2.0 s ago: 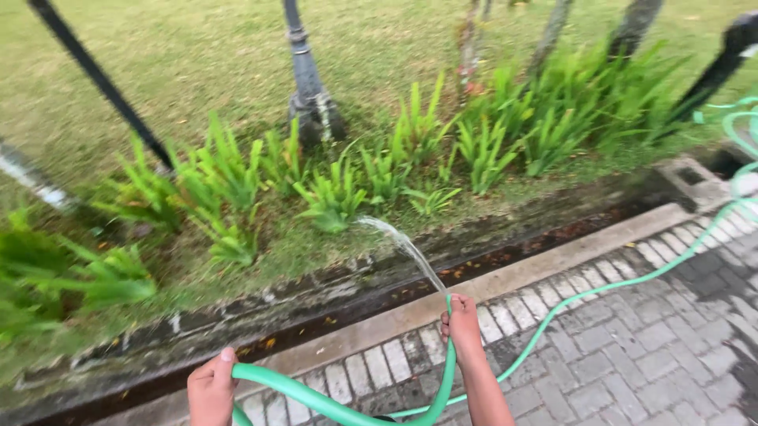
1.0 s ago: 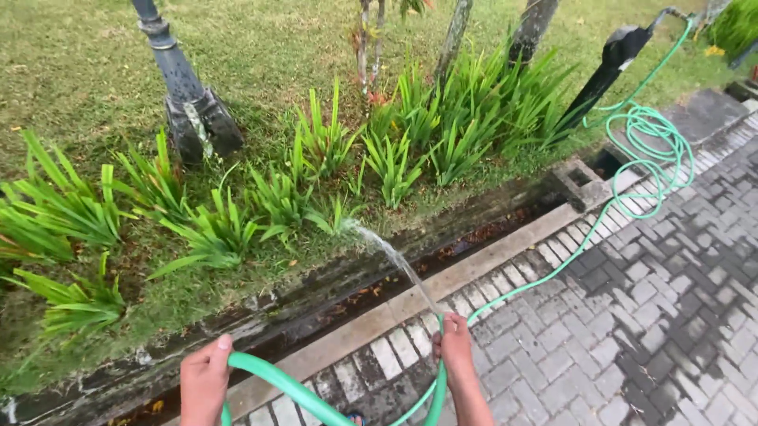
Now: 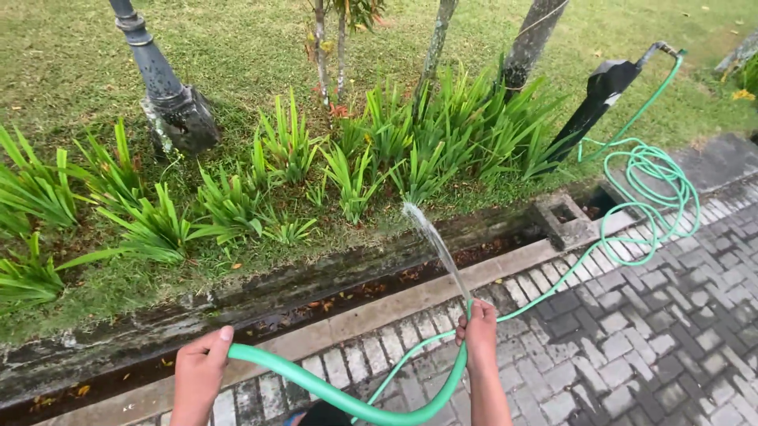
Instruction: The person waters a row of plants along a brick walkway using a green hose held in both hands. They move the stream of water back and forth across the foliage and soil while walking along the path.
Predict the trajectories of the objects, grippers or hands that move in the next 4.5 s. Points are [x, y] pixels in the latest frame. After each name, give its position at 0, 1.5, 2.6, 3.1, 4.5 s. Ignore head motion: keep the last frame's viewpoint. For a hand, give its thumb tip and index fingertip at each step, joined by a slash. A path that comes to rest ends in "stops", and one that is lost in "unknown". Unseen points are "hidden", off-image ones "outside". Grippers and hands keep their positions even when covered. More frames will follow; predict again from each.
green garden hose: [373, 414] [378, 341] [385, 349] [377, 346] [380, 341]
left hand: [228, 331]/[229, 357] [250, 316]/[261, 334] [267, 340]/[283, 359] [265, 334]/[281, 353] [267, 302]/[275, 320]
right hand: [475, 302]/[471, 302] [462, 219]/[458, 220] [447, 210]/[441, 212] [446, 213]/[441, 215] [454, 252]/[452, 254]

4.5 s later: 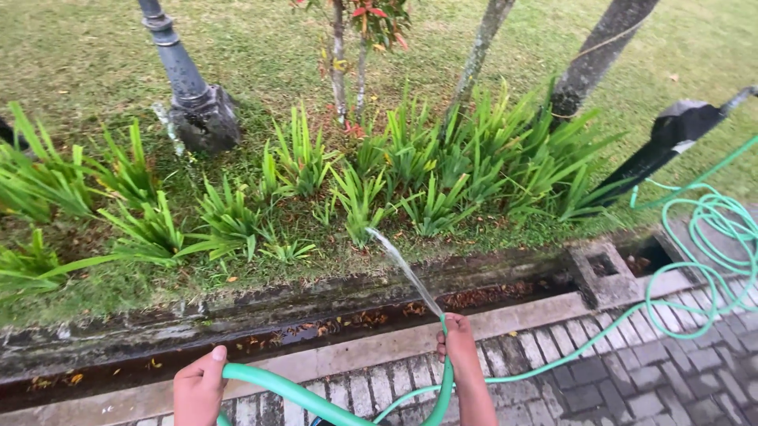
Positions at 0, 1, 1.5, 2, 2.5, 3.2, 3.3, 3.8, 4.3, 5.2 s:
green garden hose: [338, 417] [341, 399] [461, 417] [549, 404] [585, 359] [578, 347] [584, 350] [621, 377] [602, 381] [556, 379]
left hand: [221, 352]/[229, 371] [259, 340]/[263, 356] [352, 333]/[350, 352] [450, 312]/[447, 330] [510, 281]/[504, 299] [481, 303]/[479, 315] [483, 308]/[480, 321] [509, 340]/[504, 349] [498, 347]/[490, 350] [452, 348]/[448, 354]
right hand: [448, 318]/[446, 318] [525, 326]/[521, 325] [633, 346]/[625, 345] [731, 363]/[720, 362] outside/[749, 337] outside outside outside [757, 289]/[747, 288] [720, 274]/[709, 274]

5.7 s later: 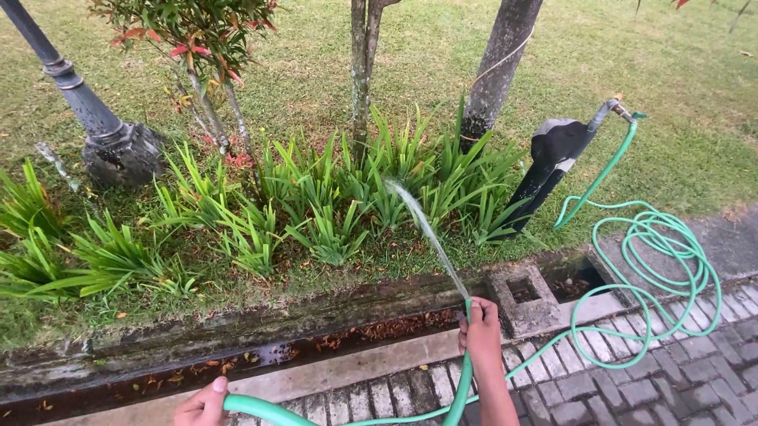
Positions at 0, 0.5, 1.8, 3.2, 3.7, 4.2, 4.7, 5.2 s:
green garden hose: [290, 419] [301, 421] outside outside outside outside outside outside
left hand: [222, 382]/[227, 397] [225, 385]/[230, 394] [225, 384]/[231, 396] [227, 381]/[234, 388] [222, 380]/[229, 391] [243, 376]/[247, 379] [259, 367]/[263, 370] [248, 372]/[254, 379]
right hand: [474, 303]/[470, 303] [492, 308]/[488, 308] [462, 321]/[460, 321] [476, 325]/[474, 324] [447, 335]/[445, 335] [506, 338]/[506, 340] [542, 350]/[543, 351] [548, 335]/[547, 334]

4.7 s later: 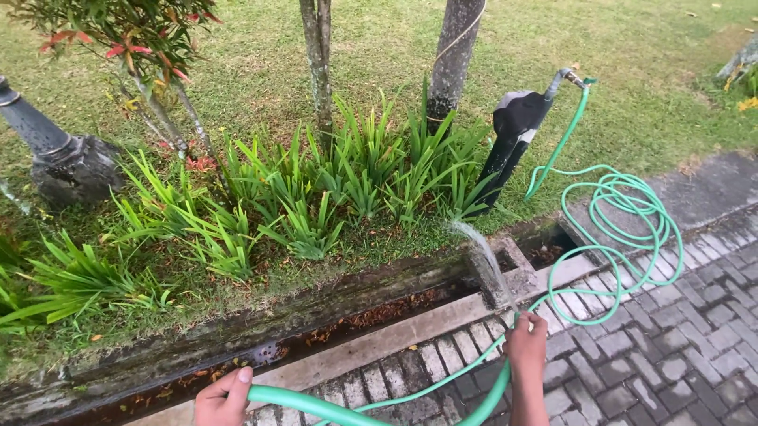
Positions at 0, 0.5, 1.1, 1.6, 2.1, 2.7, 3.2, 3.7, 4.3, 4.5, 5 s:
green garden hose: [353, 420] [338, 423] outside outside outside outside outside outside outside outside outside
left hand: [247, 372]/[252, 374] [236, 378]/[243, 384] [198, 404]/[205, 405] outside outside outside outside outside outside outside outside
right hand: [521, 316]/[522, 317] [525, 300]/[524, 300] [448, 300]/[447, 300] [466, 319]/[466, 317] [370, 359]/[369, 356] [363, 366]/[361, 362] [243, 403]/[242, 397] [231, 411]/[238, 403] outside outside/[219, 421] outside

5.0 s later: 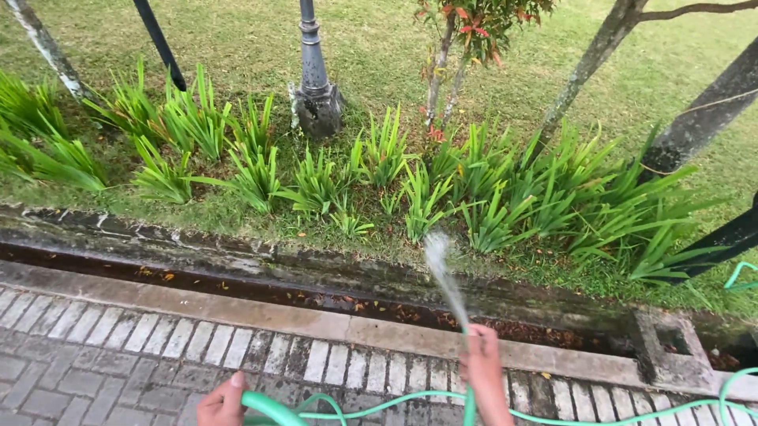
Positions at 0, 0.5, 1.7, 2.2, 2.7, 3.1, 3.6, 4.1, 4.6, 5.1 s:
green garden hose: [288, 418] outside outside outside outside outside outside outside stops
left hand: [239, 378]/[246, 393] [203, 393]/[220, 410] [197, 400]/[218, 419] [198, 399]/[220, 417] stops
right hand: [472, 333]/[469, 330] [431, 316]/[427, 314] [389, 313]/[381, 314] [386, 311]/[377, 312] [392, 308]/[385, 306] [403, 305]/[396, 303] [411, 304]/[405, 304] [398, 306]/[390, 303] [386, 307]/[378, 307] [378, 308]/[371, 308]

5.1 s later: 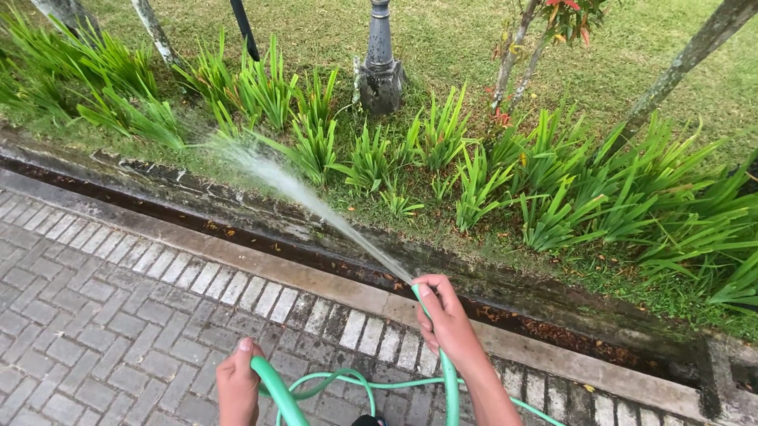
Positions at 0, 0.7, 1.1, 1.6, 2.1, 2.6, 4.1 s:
green garden hose: [295, 418] [291, 417] [300, 409] [365, 399] [489, 406] [549, 425] [295, 420]
left hand: [246, 342]/[262, 363] [240, 342]/[259, 362] [248, 335]/[264, 357] [307, 320]/[313, 343] [419, 316]/[417, 336] [481, 333]/[474, 350] [181, 332]/[173, 356]
right hand: [421, 289]/[413, 288] [435, 279]/[427, 277] [466, 287]/[457, 284] [577, 340]/[566, 334] outside outside [465, 325]/[466, 325]

